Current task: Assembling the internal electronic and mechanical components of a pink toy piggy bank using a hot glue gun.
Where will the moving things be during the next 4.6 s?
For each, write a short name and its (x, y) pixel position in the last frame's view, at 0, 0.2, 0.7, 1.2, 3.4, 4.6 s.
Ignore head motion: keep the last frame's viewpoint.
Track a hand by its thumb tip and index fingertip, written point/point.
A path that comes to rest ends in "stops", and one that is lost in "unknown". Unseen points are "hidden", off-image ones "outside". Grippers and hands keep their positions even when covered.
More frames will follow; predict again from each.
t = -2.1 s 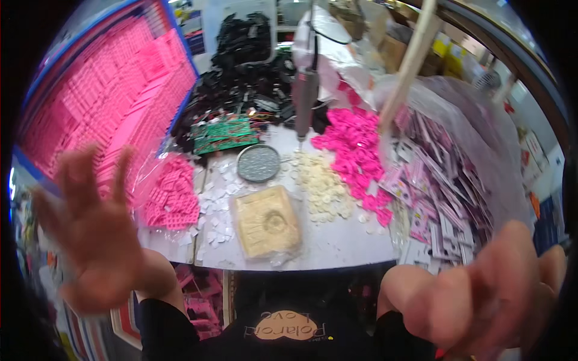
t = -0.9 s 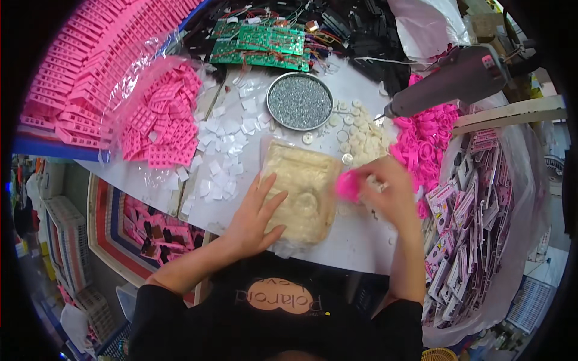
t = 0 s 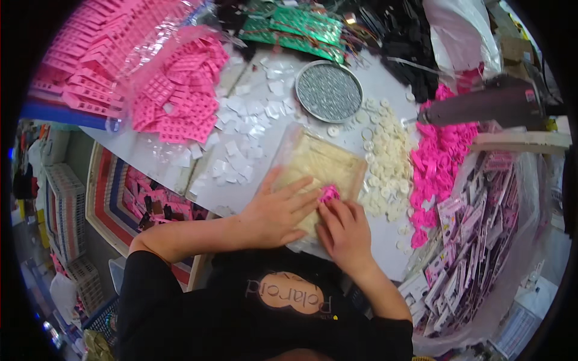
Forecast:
pink piggy bank front panel: hidden hidden hidden hidden (70, 67) (327, 196)
printed Hello Kitty face card: hidden hidden hidden hidden (451, 214) (310, 201)
left hand: (302, 234)/(313, 206) (282, 148)/(291, 124) (300, 24)/(277, 17) (314, 9)/(306, 2) (64, 132)/(70, 112) (288, 196)/(294, 162)
right hand: (324, 224)/(324, 204) (326, 228)/(325, 206) (341, 228)/(339, 218) (356, 231)/(359, 225) (461, 213)/(465, 214) (353, 242)/(374, 199)

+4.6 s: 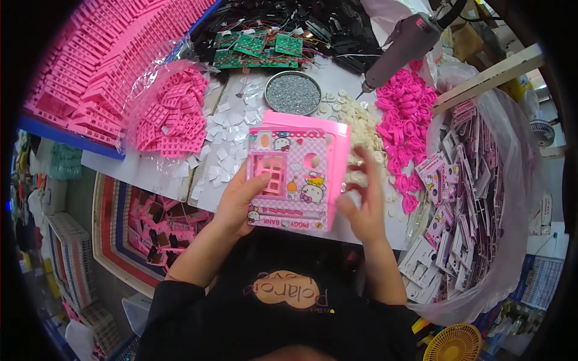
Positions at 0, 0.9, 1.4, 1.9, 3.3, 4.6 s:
pink piggy bank front panel: (303, 171) (311, 181) (306, 185) (286, 174) (322, 153) (301, 167)
printed Hello Kitty face card: (289, 179) (292, 189) (294, 193) (280, 185) (316, 169) hidden
left hand: (268, 175)/(270, 152) (293, 211)/(258, 142) (293, 215)/(257, 150) (248, 148)/(253, 137) (285, 151)/(294, 133) (290, 209)/(304, 182)
right hand: (330, 198)/(340, 160) (319, 203)/(316, 171) (308, 216)/(308, 174) (311, 219)/(304, 190) (356, 150)/(348, 140) (353, 167)/(353, 156)

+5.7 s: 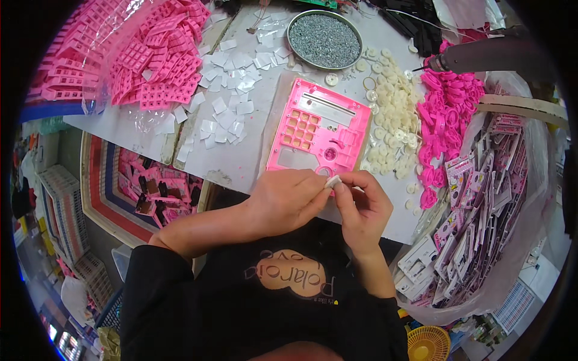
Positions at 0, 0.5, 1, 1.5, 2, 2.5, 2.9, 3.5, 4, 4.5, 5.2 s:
small white plastic disc: (332, 181) (331, 172) (330, 162) (329, 154) stops
grey electric screwdriver: (488, 54) (488, 54) (488, 54) (488, 54) (482, 86) (469, 189) (444, 173) (436, 143) (499, 118) (477, 10) (477, 10)
left hand: (323, 192)/(327, 185) (306, 174)/(314, 158) (306, 175)/(315, 160) (319, 84)/(320, 75) (335, 60)/(326, 59) (327, 174)/(330, 169) (323, 173)/(331, 151) (310, 174)/(319, 166) (255, 81)/(253, 73) (241, 94)/(237, 87) (197, 29)/(205, 16)
right hand: (333, 185)/(338, 178) (335, 152)/(343, 154) (338, 153)/(347, 154) (476, 122)/(491, 111) (467, 83)/(461, 36) (425, 226)/(441, 162) (394, 173)/(402, 135) (382, 158)/(384, 118) (462, 105)/(489, 84) (497, 152)/(510, 122) (534, 272)/(503, 293)

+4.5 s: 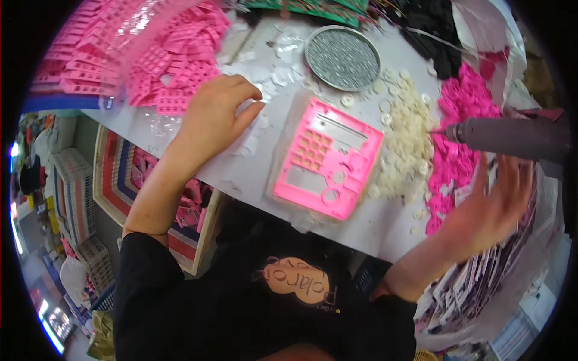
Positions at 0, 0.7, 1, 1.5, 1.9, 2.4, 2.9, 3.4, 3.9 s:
pink keypad button sheet: hidden (225, 34) (266, 131) (302, 199) (315, 162) (314, 159) (314, 156) stops
wired circuit board with brown back: hidden outside outside hidden hidden hidden outside outside (275, 156)
left hand: (260, 108)/(256, 100) (221, 36)/(230, 24) (247, 148)/(253, 138) (266, 203)/(275, 184) (248, 174)/(256, 152) (245, 159)/(253, 140) outside outside (267, 157)/(286, 116)
right hand: (505, 196)/(523, 164) (518, 322)/(485, 337) (328, 208)/(347, 204) (317, 199)/(318, 178) (325, 156)/(327, 144) (292, 203)/(310, 146) (288, 208)/(309, 145) (314, 176)/(315, 117) (311, 125)/(302, 125)

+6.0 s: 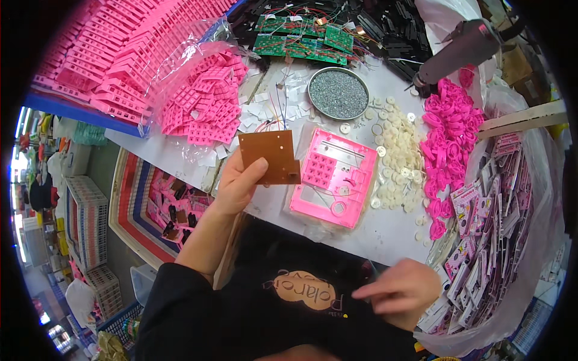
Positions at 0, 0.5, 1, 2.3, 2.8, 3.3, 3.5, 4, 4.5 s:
grey electric screwdriver: (457, 56) (457, 56) (457, 56) (457, 56) (457, 56) (457, 56) (457, 56) (424, 97) (413, 174)
wired circuit board with brown back: (269, 158) (308, 245) (315, 281) (322, 171) (319, 168) (321, 167) (319, 165) stops
left hand: (259, 163)/(269, 140) (295, 252)/(305, 239) (303, 283)/(307, 274) (289, 238)/(299, 206) (306, 217)/(314, 184) (324, 115)/(326, 106) (331, 98)/(329, 94) (328, 113)/(326, 109) (327, 191)/(326, 186)
right hand: (387, 293)/(372, 276) (341, 299)/(331, 276) (362, 312)/(348, 231) (329, 166)/(328, 153) (335, 183)/(342, 156) (320, 209)/(322, 179) (325, 211)/(323, 179) (416, 93)/(398, 70) (387, 197)/(386, 167)

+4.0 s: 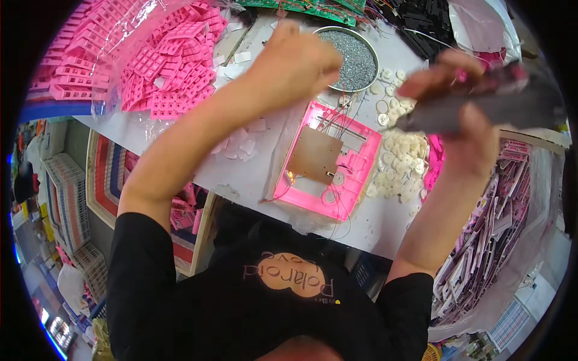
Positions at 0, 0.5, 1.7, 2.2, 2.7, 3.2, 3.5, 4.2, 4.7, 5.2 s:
grey electric screwdriver: (479, 108) (456, 234) (448, 185) (480, 84) (480, 84) (480, 84) (480, 84) (448, 168) (433, 181) (441, 214)
left hand: (335, 83)/(332, 77) (323, 182)/(323, 178) (311, 170)/(313, 164) (312, 161)/(315, 155) (311, 163)/(316, 157) (310, 165)/(315, 157) (309, 167)/(315, 163) (308, 176)/(316, 165) (310, 177)/(308, 172) (318, 178)/(317, 169)
right hand: (473, 102)/(452, 59) (418, 262)/(424, 212) (398, 170)/(406, 143) (316, 195)/(327, 183) (313, 208)/(317, 205) (323, 208)/(325, 201) (322, 214)/(328, 207) (391, 148)/(398, 126) (365, 159)/(379, 146) (412, 226)/(405, 190)

